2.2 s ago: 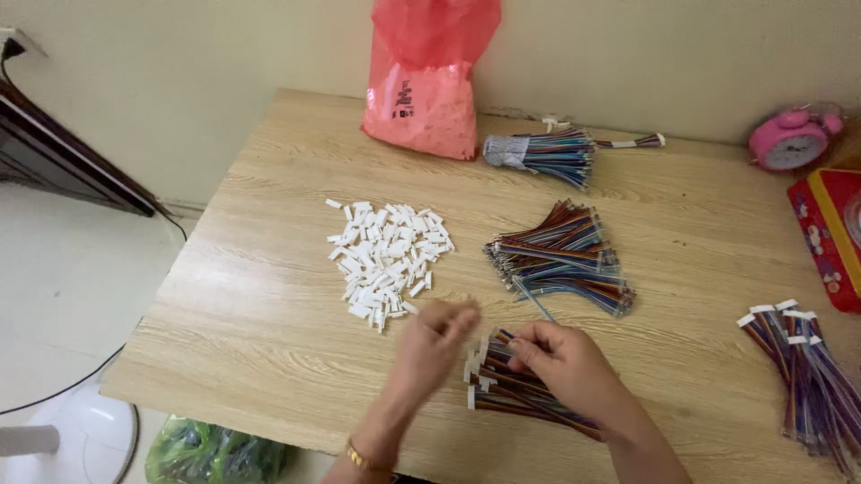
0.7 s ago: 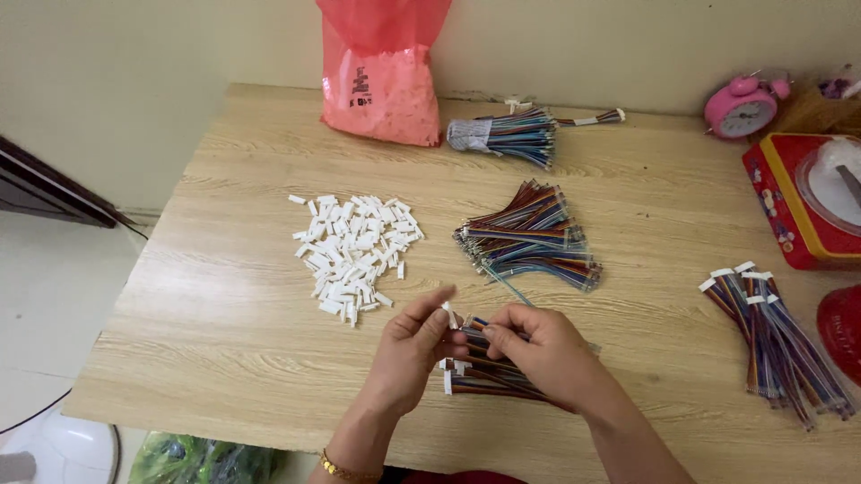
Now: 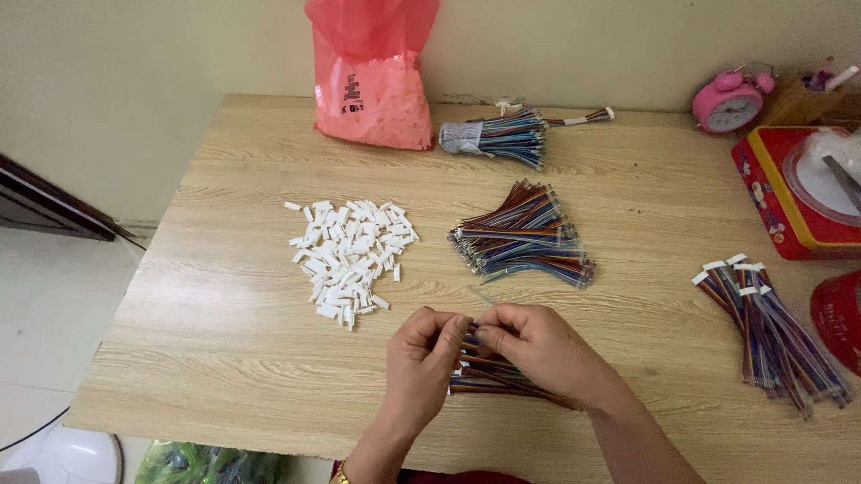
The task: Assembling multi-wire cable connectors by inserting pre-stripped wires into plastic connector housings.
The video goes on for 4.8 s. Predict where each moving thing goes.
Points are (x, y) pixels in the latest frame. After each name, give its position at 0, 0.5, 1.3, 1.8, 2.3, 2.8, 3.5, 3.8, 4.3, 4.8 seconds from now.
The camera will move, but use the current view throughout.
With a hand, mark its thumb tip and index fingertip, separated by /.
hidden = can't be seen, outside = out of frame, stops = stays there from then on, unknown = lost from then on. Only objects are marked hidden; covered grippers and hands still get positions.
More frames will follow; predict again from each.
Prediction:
multicolored ribbon cable: (518, 336) (519, 340) (539, 345) (541, 346) (546, 347) (549, 351) (550, 353) (548, 352) (548, 350) (544, 343)
left hand: (462, 322)/(467, 331) (455, 321)/(474, 321) (453, 326)/(467, 306) (454, 327)/(468, 308) (456, 331)/(469, 309) (459, 337)/(469, 315) (463, 339)/(472, 317) (456, 335)/(465, 314) stops
right hand: (480, 334)/(477, 338) (481, 335)/(479, 343) (483, 342)/(496, 355) (485, 346)/(494, 351) (488, 346)/(494, 354) (489, 349)/(498, 356) (490, 349)/(499, 360) (488, 346)/(494, 356) (489, 344)/(498, 350) (483, 337)/(492, 342)

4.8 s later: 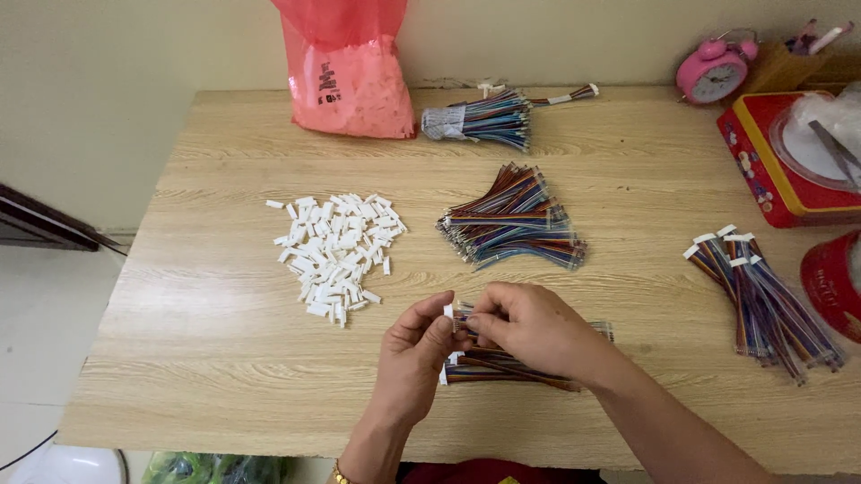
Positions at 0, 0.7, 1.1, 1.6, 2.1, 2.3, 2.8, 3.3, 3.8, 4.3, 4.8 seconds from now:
multicolored ribbon cable: (531, 324) (531, 325) (532, 323) (540, 322) (538, 324) (544, 331) (546, 331) (545, 332) (546, 336) (542, 335) (543, 328)

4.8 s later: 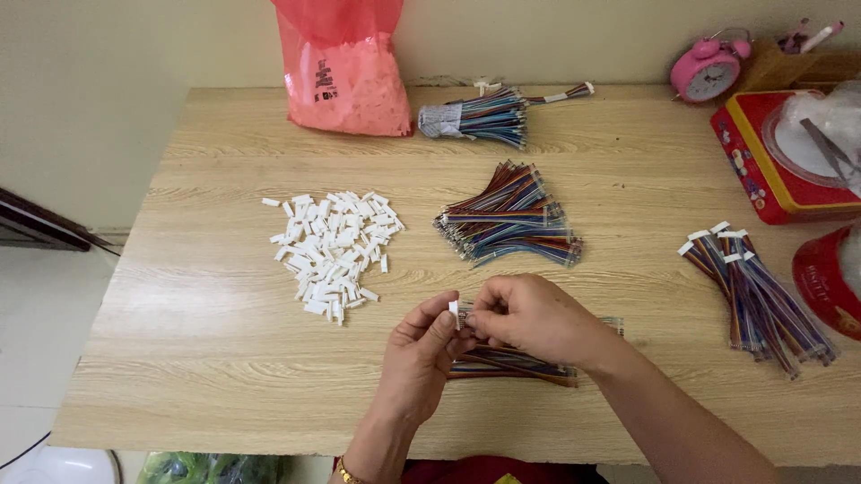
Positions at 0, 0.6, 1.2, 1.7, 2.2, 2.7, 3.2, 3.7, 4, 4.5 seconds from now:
white plastic connector housing: (455, 313) (450, 314) (453, 313) (453, 312) (451, 306) (456, 305) (453, 305) (419, 294) (397, 287) hidden
multicolored ribbon cable: (540, 323) (532, 324) (537, 324) (538, 326) (536, 326) (540, 321) (536, 318) (489, 305) (474, 296) (474, 296)
left hand: (445, 315)/(455, 297) (441, 311)/(453, 294) (443, 312)/(454, 294) (444, 311)/(456, 293) (447, 311)/(454, 293) (452, 312)/(458, 295) (451, 313)/(456, 297) (413, 298)/(421, 283) (391, 293)/(394, 276) (451, 302)/(446, 292)
right hand: (469, 319)/(481, 326) (468, 314)/(477, 326) (468, 318)/(478, 322) (467, 313)/(479, 322) (466, 312)/(475, 324) (471, 321)/(485, 331) (465, 320)/(479, 327) (472, 280)/(470, 266) (517, 292)/(522, 305) (506, 288)/(498, 300)

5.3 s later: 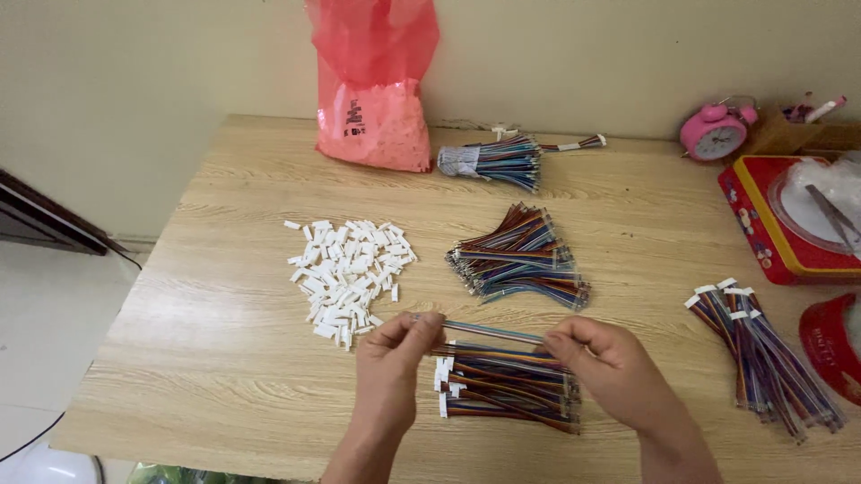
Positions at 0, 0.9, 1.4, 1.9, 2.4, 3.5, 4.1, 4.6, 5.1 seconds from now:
multicolored ribbon cable: (495, 343) (518, 354) (521, 359) (523, 361) (525, 369) (532, 372) stops
left hand: (432, 318)/(440, 331) (451, 327)/(467, 335) (458, 333)/(466, 339) (460, 348)/(469, 351) (449, 336)/(468, 342) (456, 338)/(477, 344) (456, 339)/(474, 345) (454, 339)/(462, 348) (457, 342)/(466, 353)
right hand: (552, 341)/(544, 351) (484, 338)/(487, 343) (482, 344)/(483, 345) (490, 339)/(493, 342) (484, 350)/(497, 355) stops

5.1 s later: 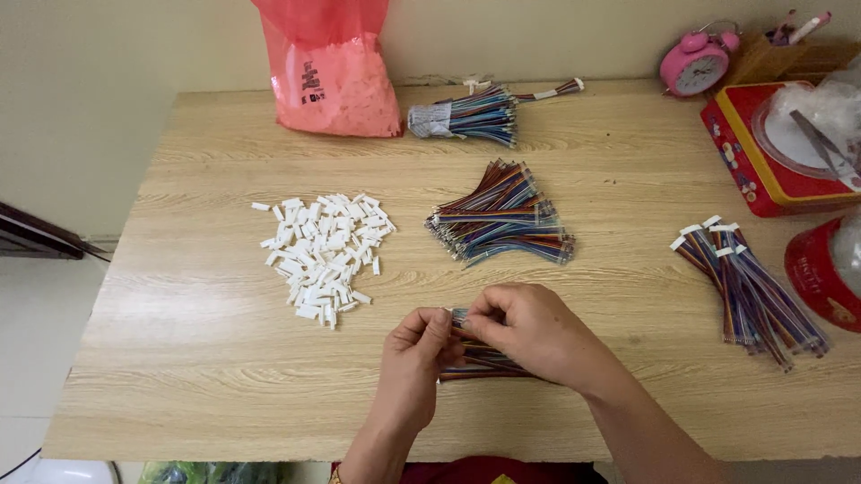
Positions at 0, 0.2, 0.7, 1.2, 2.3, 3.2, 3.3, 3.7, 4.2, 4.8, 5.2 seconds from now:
white plastic connector housing: (449, 317) (448, 324) (445, 323) (446, 323) (447, 317) (450, 322) (450, 327) (438, 313) (432, 315) (443, 314) (443, 314)
multicolored ribbon cable: (518, 336) (521, 336) (511, 332) (510, 331) (516, 332) (519, 332) (520, 332) (503, 318) (489, 319) (499, 321) (499, 321)
multicolored ribbon cable: (492, 214) (492, 214) (492, 214) (492, 214) (492, 214) (492, 214) (492, 214) (492, 214) (492, 214) (493, 211) (503, 191)
left hand: (439, 315)/(450, 324) (437, 313)/(449, 324) (432, 309)/(447, 324) (432, 309)/(448, 322) (437, 314)/(450, 321) (440, 318)/(456, 320) (446, 324)/(458, 322) (448, 330)/(457, 336) (418, 322)/(419, 316) (444, 330)/(439, 306) (453, 324)/(444, 301)
right hand: (468, 323)/(479, 321) (470, 324)/(474, 326) (467, 335)/(480, 316) (473, 332)/(482, 320) (466, 325)/(471, 326) (463, 323)/(469, 326) (462, 328)/(470, 329) (462, 334)/(471, 333) (527, 268)/(532, 266) (518, 224)/(531, 202) (536, 211)/(539, 206)

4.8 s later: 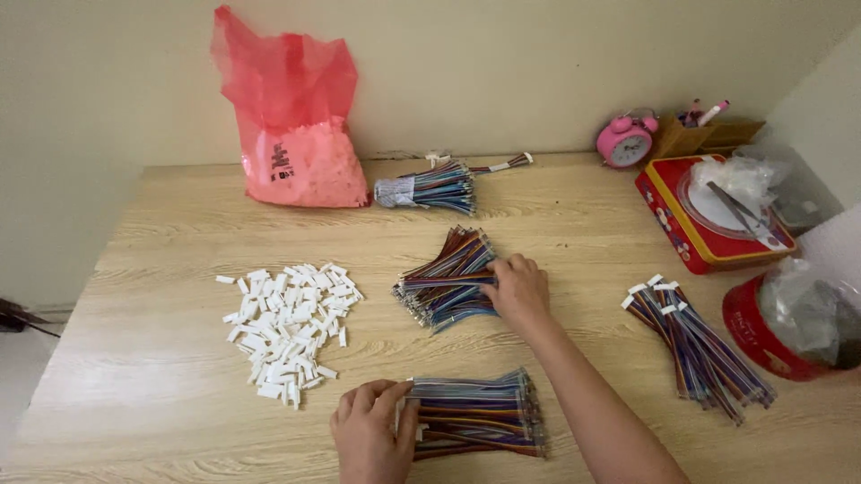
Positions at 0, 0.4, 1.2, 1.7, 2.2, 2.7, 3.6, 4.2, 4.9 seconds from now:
multicolored ribbon cable: (457, 280) (465, 267) (379, 384) (416, 374) (440, 384) (450, 384) (457, 386) (456, 387) (465, 391)
left hand: (413, 406)/(407, 381) (423, 401)/(413, 376) (424, 372)/(440, 382) (362, 367)/(378, 383) (384, 365)/(405, 359) (412, 375)/(428, 369) (417, 381)/(427, 381) stops
right hand: (482, 289)/(493, 268) (498, 282)/(499, 276) (458, 367)/(454, 378) (489, 363)/(483, 378) (480, 356)/(490, 329) (430, 387)/(423, 380) (434, 383)/(432, 387) (435, 385)/(433, 392) (436, 390)/(433, 393)

